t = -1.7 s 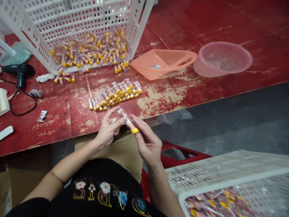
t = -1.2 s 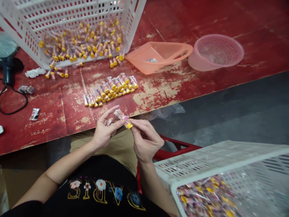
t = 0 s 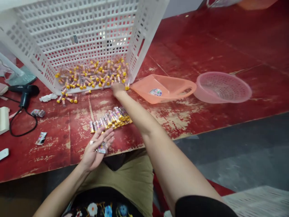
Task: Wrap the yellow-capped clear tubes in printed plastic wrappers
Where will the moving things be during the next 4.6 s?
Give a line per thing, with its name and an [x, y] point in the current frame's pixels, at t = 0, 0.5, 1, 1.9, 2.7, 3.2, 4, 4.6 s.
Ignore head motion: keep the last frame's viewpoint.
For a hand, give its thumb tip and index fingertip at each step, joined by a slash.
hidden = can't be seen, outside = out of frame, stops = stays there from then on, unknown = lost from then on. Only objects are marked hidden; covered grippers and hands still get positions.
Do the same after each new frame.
yellow-capped clear tube: hidden [120, 147] [137, 158] [139, 167] [129, 156] [125, 154] hidden hidden
printed plastic wrapper: [102, 148] [104, 152] [121, 152] [127, 157] [128, 154] [123, 152] hidden hidden
left hand: [104, 137]/[105, 127] [104, 138]/[107, 129] [119, 148]/[116, 149] [128, 156]/[123, 149] [134, 163]/[125, 138] [131, 162]/[123, 138] [82, 133]/[82, 129] [95, 135]/[97, 128]
right hand: [111, 87]/[114, 88] [106, 148]/[112, 148] [126, 150]/[125, 153] [138, 170]/[140, 165] [139, 167]/[137, 163] [135, 164]/[132, 160] [130, 158]/[129, 152] [121, 160]/[121, 155]

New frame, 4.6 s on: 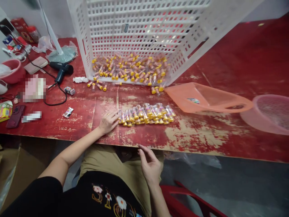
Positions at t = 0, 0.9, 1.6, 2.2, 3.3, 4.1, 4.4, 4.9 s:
stack of printed plastic wrappers: [68, 112] [69, 114] [104, 129] [76, 128] [105, 126] [89, 84] [88, 89] [85, 99]
left hand: [119, 120]/[123, 115] [73, 116]/[68, 113] [106, 132]/[106, 128] [81, 130]/[81, 126] [101, 116]/[105, 119] [92, 85]/[93, 86] [95, 86]/[95, 86] [88, 96]/[87, 97]
right hand: [141, 150]/[140, 146] [133, 149]/[133, 144] [108, 128]/[108, 123] [90, 118]/[85, 115] [111, 121]/[107, 121] [99, 64]/[102, 60] [97, 74]/[100, 72] [100, 98]/[97, 98]

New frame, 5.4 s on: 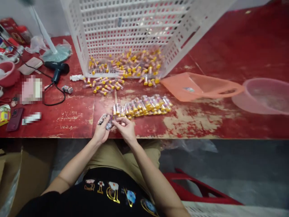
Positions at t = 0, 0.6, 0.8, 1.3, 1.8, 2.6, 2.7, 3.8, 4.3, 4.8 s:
stack of printed plastic wrappers: [106, 122] [126, 125] [127, 125] [129, 121] [137, 123] [139, 130] [138, 130] [109, 120] [112, 119] [125, 123]
yellow-capped clear tube: hidden [148, 130] [151, 133] [158, 138] [155, 130] [154, 130] [154, 129] hidden hidden hidden
printed plastic wrapper: hidden [137, 122] [140, 125] [141, 121] [148, 121] [153, 127] [153, 126] hidden hidden hidden
yellow-capped clear tube: hidden hidden [158, 95] [158, 95] [158, 95] [158, 95] [158, 95] [133, 95] [128, 112] [158, 124]
left hand: [111, 115]/[109, 115] [136, 121]/[131, 122] [140, 122]/[132, 128] [142, 117]/[133, 122] [155, 126]/[145, 124] [157, 134]/[147, 120] [158, 134]/[147, 121] [114, 115]/[114, 114] [115, 111]/[118, 109] [135, 119]/[131, 120]
right hand: [114, 120]/[116, 120] [143, 123]/[142, 123] [145, 126]/[142, 127] [153, 137]/[160, 130] [162, 143]/[162, 130] [161, 138]/[163, 135] [161, 138]/[163, 133] [130, 94]/[129, 96] [120, 114]/[124, 113] [138, 121]/[139, 118]

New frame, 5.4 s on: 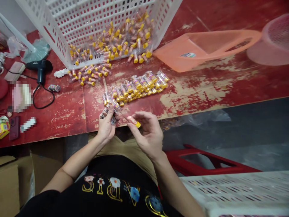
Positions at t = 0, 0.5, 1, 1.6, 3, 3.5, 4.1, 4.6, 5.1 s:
stack of printed plastic wrappers: [107, 114] [111, 117] [111, 115] [115, 120] [97, 116] [96, 120] [96, 121] [115, 119] [127, 120]
yellow-capped clear tube: [132, 121] [136, 119] [132, 117] [131, 114] [115, 92] hidden hidden hidden hidden
printed plastic wrapper: [116, 108] [124, 111] [128, 114] [128, 113] [120, 91] hidden hidden hidden hidden
wrapped yellow-capped tube: hidden hidden hidden hidden hidden hidden hidden [174, 93] [205, 80]
yellow-capped clear tube: hidden hidden hidden hidden hidden hidden hidden [219, 92] [230, 94]
left hand: [115, 106]/[113, 109] [121, 108]/[119, 110] [128, 113]/[124, 110] [134, 122]/[125, 105] [100, 107]/[103, 107] [101, 113]/[100, 113] [101, 113]/[100, 114] [124, 111]/[119, 111] [137, 114]/[130, 114]
right hand: [131, 124]/[134, 113] [137, 125]/[138, 115] [135, 129]/[133, 115] [138, 122]/[138, 119] [119, 93]/[117, 92] [112, 77]/[114, 70] [107, 76]/[110, 67] [164, 92]/[171, 79] [206, 83]/[211, 78]

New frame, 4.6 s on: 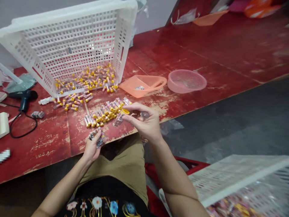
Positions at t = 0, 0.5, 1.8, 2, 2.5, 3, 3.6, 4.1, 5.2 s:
stack of printed plastic wrappers: [97, 139] [106, 138] [116, 123] [115, 122] [104, 126] [98, 132] [99, 136] [100, 136] [96, 141]
wrapped yellow-capped tube: [121, 118] [141, 109] [132, 123] [132, 121] [134, 102] stops
yellow-capped clear tube: [144, 116] [159, 115] [155, 129] [153, 127] [148, 108] [122, 133] [118, 138] [120, 136] [105, 138]
printed plastic wrapper: hidden hidden hidden hidden hidden [107, 129] [107, 131] [107, 130] [104, 136]
left hand: [103, 131]/[100, 132] [112, 132]/[108, 132] [128, 120]/[126, 119] [125, 118]/[122, 116] [112, 119]/[107, 121] [106, 126]/[104, 129] [103, 127]/[103, 130] [104, 125]/[104, 130] [104, 139]/[101, 132]
right hand: [120, 117]/[123, 109] [146, 109]/[149, 105] [139, 127]/[141, 119] [138, 123]/[139, 117] [136, 106]/[138, 105] [110, 128]/[112, 129] [115, 140]/[116, 134] [121, 141]/[123, 131] [110, 142]/[107, 137]

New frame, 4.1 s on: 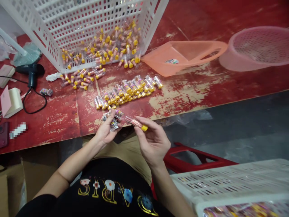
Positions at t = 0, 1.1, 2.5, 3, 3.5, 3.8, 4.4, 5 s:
stack of printed plastic wrappers: [111, 120] [105, 125] [72, 118] [70, 104] [71, 103] [73, 118] [98, 119] [104, 121]
yellow-capped clear tube: [135, 123] [116, 122] [102, 118] stops
printed plastic wrapper: [118, 114] [115, 120] [102, 117] stops
yellow-capped clear tube: hidden hidden hidden hidden hidden [94, 108] [112, 115] [135, 124]
printed plastic wrapper: hidden hidden [78, 91] [77, 100] [78, 99] [83, 111] [111, 116] [118, 118]
left hand: [116, 109]/[115, 114] [115, 125]/[111, 115] [75, 111]/[74, 112] [75, 102]/[71, 100] [79, 100]/[76, 102] [80, 111]/[81, 114] [111, 113]/[106, 117] [117, 114]/[115, 118]
right hand: [137, 129]/[142, 118] [121, 127]/[118, 122] [80, 87]/[80, 87] [80, 101]/[77, 96] [77, 98]/[81, 95] [82, 109]/[87, 110] unknown

